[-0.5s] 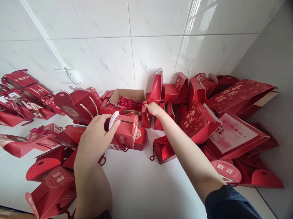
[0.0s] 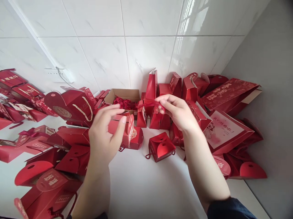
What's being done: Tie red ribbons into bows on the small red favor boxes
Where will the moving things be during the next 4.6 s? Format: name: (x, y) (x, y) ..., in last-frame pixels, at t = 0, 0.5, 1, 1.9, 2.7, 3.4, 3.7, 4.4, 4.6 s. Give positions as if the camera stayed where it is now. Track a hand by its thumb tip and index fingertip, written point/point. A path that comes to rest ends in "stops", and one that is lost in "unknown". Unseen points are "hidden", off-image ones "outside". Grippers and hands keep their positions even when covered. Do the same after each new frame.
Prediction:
red satin ribbon: (158, 108) (172, 138) (172, 149) (161, 145) (179, 137) (165, 150) (157, 143) (166, 144) (171, 139)
left hand: (126, 119)/(126, 111) (174, 141)/(173, 148) (160, 164)/(167, 169) (161, 138)/(151, 152) (160, 133)/(155, 149) (160, 155)/(158, 165) (133, 153)/(143, 168) (169, 140)/(167, 151) (160, 135)/(155, 145)
right hand: (160, 101)/(155, 102) (178, 132)/(172, 128) (184, 140)/(178, 137) (163, 137)/(159, 150) (198, 133)/(191, 148) (173, 149)/(176, 158) (185, 145)/(186, 153) (174, 142)/(181, 153) (188, 135)/(193, 149)

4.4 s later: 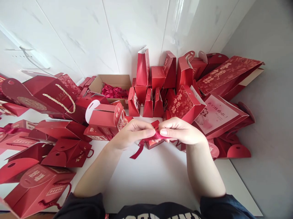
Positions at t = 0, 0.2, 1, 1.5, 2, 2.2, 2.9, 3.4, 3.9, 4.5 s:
red satin ribbon: (153, 135) (158, 130) (251, 178) (159, 135) (159, 139) (158, 140) (158, 141) (158, 141) (159, 143) (163, 138)
left hand: (156, 131)/(154, 142) (143, 127)/(140, 138) (152, 134)/(156, 122) (144, 134)/(144, 137) (143, 132)/(145, 127) (142, 132)/(141, 127) (145, 139)/(151, 127) (153, 147)/(155, 135) (154, 152)/(152, 130) (156, 140)/(159, 132)
right hand: (161, 133)/(169, 144) (176, 125)/(182, 140) (190, 131)/(185, 139) (152, 141)/(160, 128) (157, 138)/(164, 126) (158, 137)/(160, 129) (158, 138)/(159, 131) (157, 139)/(157, 132) (157, 142)/(159, 131) (170, 143)/(163, 134)

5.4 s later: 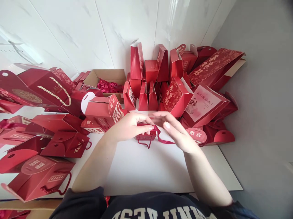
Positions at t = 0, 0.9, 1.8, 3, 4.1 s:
red satin ribbon: (159, 134) (157, 134) (153, 126) (152, 139) (155, 148)
left hand: (154, 128)/(154, 131) (143, 130)/(147, 131) (148, 127)/(148, 122) (142, 123)/(146, 118) (137, 122)/(141, 125)
right hand: (163, 125)/(155, 118) (159, 122)/(161, 131) (156, 123)/(157, 130) (154, 120)/(151, 124) (144, 124)/(145, 129)

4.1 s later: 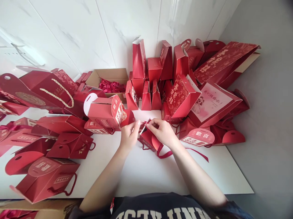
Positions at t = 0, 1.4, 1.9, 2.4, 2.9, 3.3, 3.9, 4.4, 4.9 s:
red satin ribbon: (160, 150) (144, 124) (145, 122) (164, 112) (163, 104) (161, 103) (160, 103) (166, 112) (164, 111)
left hand: (140, 122)/(144, 125) (108, 86)/(107, 99) (137, 72)/(130, 86) (158, 81)/(158, 88) (156, 82)/(159, 87) (158, 109)/(161, 112) (160, 106)/(160, 110) (152, 129)/(161, 124) (154, 132)/(157, 122)
right hand: (148, 124)/(149, 129) (177, 138)/(173, 135) (181, 114)/(172, 114) (171, 102)/(167, 108) (166, 93)/(169, 93) (166, 88)/(170, 78) (163, 79)/(167, 65) (173, 93)/(170, 76) (171, 89)/(169, 77)

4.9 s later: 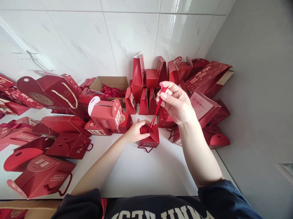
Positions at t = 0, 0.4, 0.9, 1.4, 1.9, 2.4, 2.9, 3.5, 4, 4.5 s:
red satin ribbon: (157, 111) (158, 111) (158, 112) (156, 111) (156, 111) (157, 110) (157, 111) (155, 110) (157, 114) (156, 130)
left hand: (150, 134)/(153, 125) (147, 132)/(153, 129) (151, 130)/(151, 130) (151, 128)/(152, 127) (150, 131)/(150, 131) (155, 135)/(151, 129) (153, 129)/(150, 131) (151, 126)/(146, 134) (148, 125)/(148, 134) (150, 123)/(149, 130)
right hand: (161, 94)/(161, 86) (163, 94)/(163, 86) (162, 95)/(162, 87) (157, 95)/(160, 86) (156, 94)/(161, 87) (159, 94)/(164, 87) (159, 95)/(164, 89) (160, 90)/(162, 90) (174, 92)/(172, 92) (183, 137)/(184, 131)

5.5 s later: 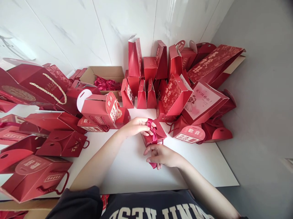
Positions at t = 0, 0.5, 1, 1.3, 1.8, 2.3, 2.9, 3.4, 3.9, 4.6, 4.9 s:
small red favor box with cord handle: (154, 133) (154, 135) (146, 135) stops
red satin ribbon: (153, 135) (153, 138) (153, 134) (152, 133) (144, 132) (143, 133) (148, 129) (148, 127) (146, 129) stops
left hand: (153, 129)/(156, 127) (153, 132)/(154, 130) (150, 128)/(151, 129) (150, 127)/(150, 129) (144, 128)/(143, 130) (143, 129)/(142, 131) (144, 130)/(143, 131) (145, 130)/(143, 130) (144, 133)/(146, 129) (132, 132)/(132, 135) (127, 128)/(128, 134)
right hand: (147, 161)/(146, 157) (162, 132)/(159, 133) (156, 127)/(152, 128) (157, 128)/(154, 130) (152, 130)/(149, 129) (159, 129)/(157, 126) (160, 125)/(161, 127) (164, 126)/(160, 124) (152, 132)/(150, 126) (154, 130)/(155, 131) (155, 131)/(158, 131)

